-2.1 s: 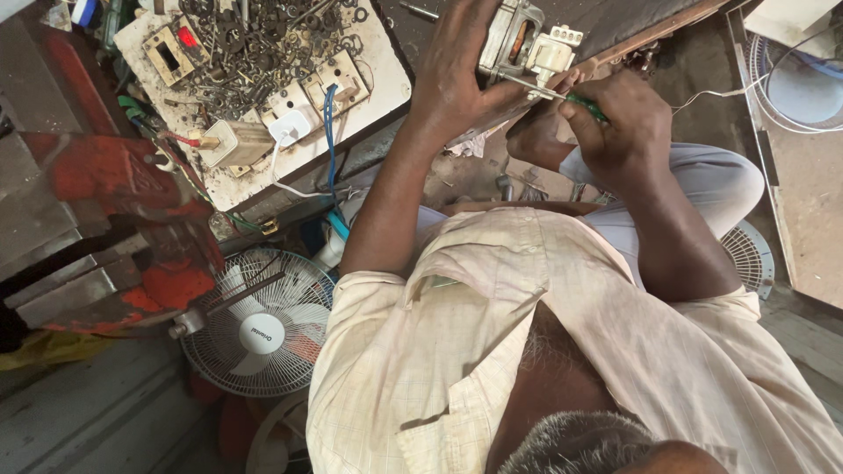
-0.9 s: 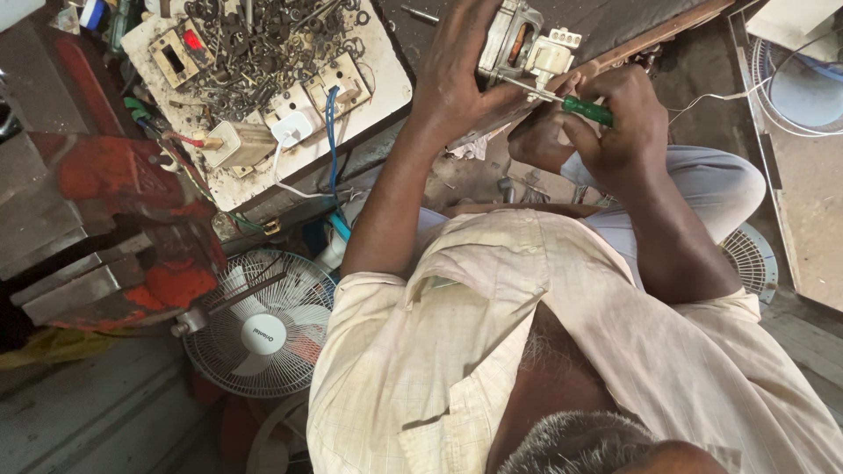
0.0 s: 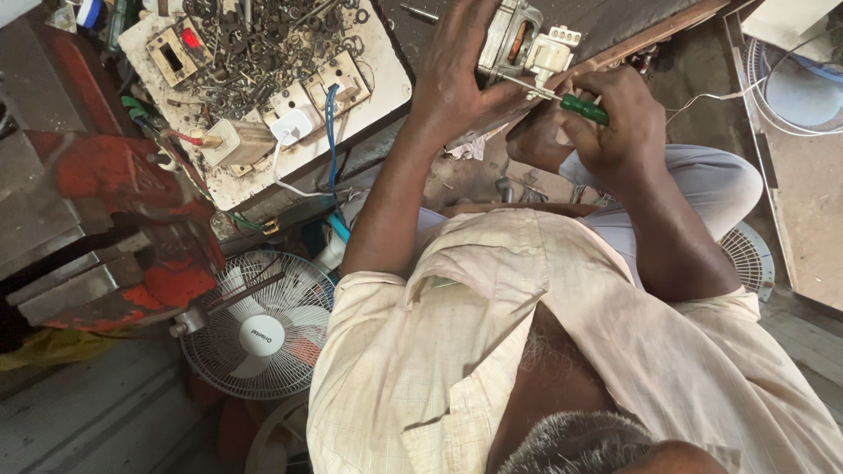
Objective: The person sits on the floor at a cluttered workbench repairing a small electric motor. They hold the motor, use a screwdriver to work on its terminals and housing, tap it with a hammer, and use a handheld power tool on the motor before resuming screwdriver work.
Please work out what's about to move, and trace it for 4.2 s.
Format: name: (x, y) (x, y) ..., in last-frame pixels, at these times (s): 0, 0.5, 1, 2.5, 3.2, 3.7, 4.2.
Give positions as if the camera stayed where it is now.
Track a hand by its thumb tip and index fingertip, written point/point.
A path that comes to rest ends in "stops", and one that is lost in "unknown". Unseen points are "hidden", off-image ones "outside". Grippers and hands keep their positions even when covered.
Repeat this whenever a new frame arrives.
small electric motor with white plastic gearbox: (524, 46) (526, 45) (524, 44) (528, 36) (538, 31) (537, 28) (530, 44)
green-handled screwdriver: (561, 100) (559, 98) (559, 98) hidden hidden hidden (621, 91)
left hand: (526, 84)/outside (524, 87)/outside (524, 88)/outside (529, 71)/outside (537, 69)/outside (535, 65)/outside (524, 83)/(508, 3)

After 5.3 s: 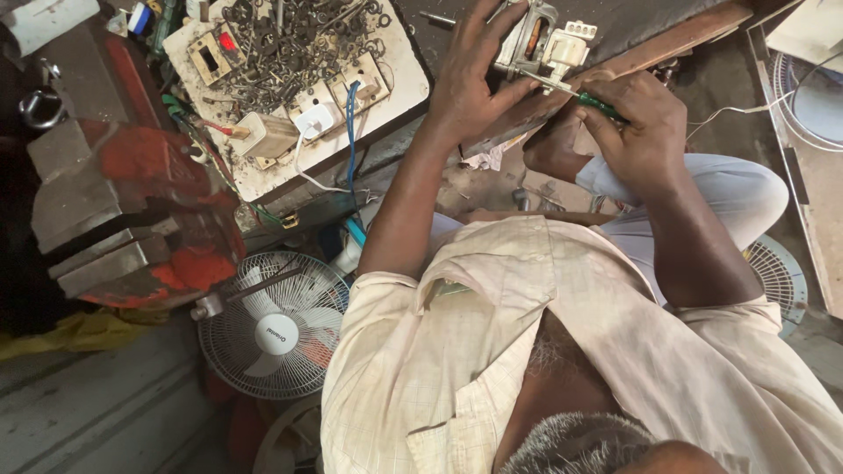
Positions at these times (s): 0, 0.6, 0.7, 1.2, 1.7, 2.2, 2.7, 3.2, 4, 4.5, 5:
green-handled screwdriver: (578, 95) (577, 95) (578, 94) (576, 99) (578, 98) (577, 98) (575, 99) (575, 96) (582, 93) (582, 95) (597, 135)
right hand: (580, 112)/(590, 95) (583, 109)/(588, 91) (587, 110)/(588, 94) (575, 113)/(594, 98) (579, 113)/(593, 100) (580, 117)/(599, 102) (571, 117)/(594, 92) (573, 112)/(590, 89) (581, 104)/(596, 91) (579, 106)/(595, 96) (592, 150)/(603, 136)

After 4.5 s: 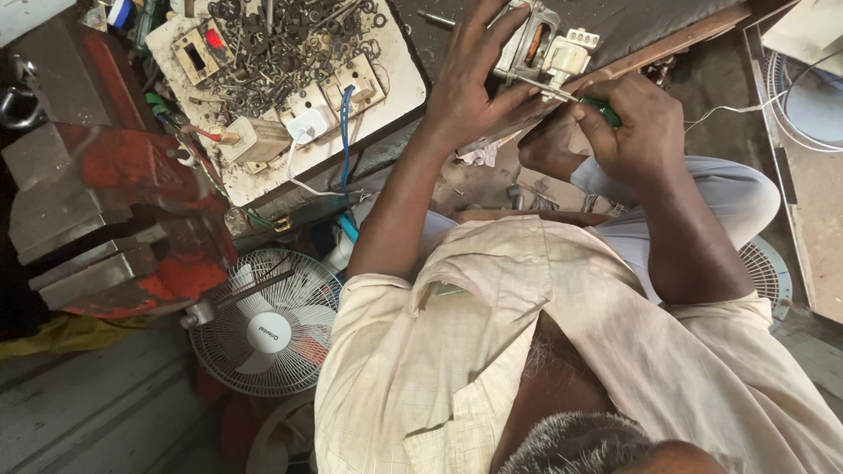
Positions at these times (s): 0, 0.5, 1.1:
green-handled screwdriver: (578, 100) (592, 139) (612, 125)
right hand: (575, 111)/(591, 102) (587, 154)/(598, 140) (615, 139)/(630, 129)

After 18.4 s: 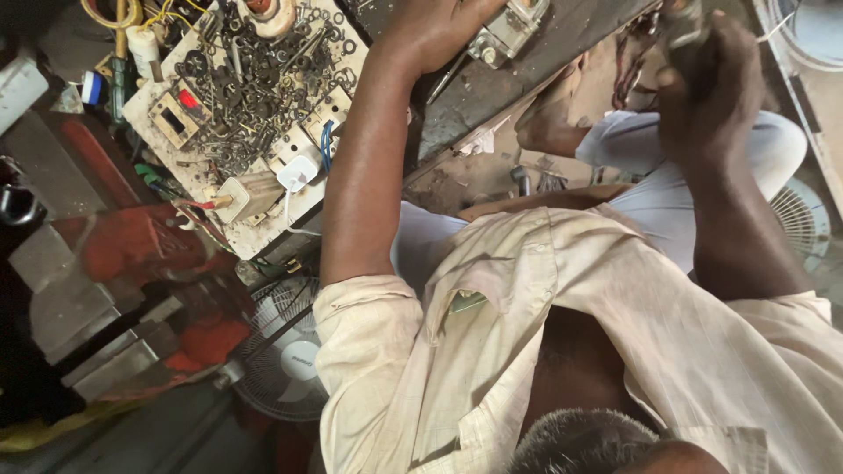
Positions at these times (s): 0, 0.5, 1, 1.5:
hammer with steel head: (685, 32) outside outside hidden

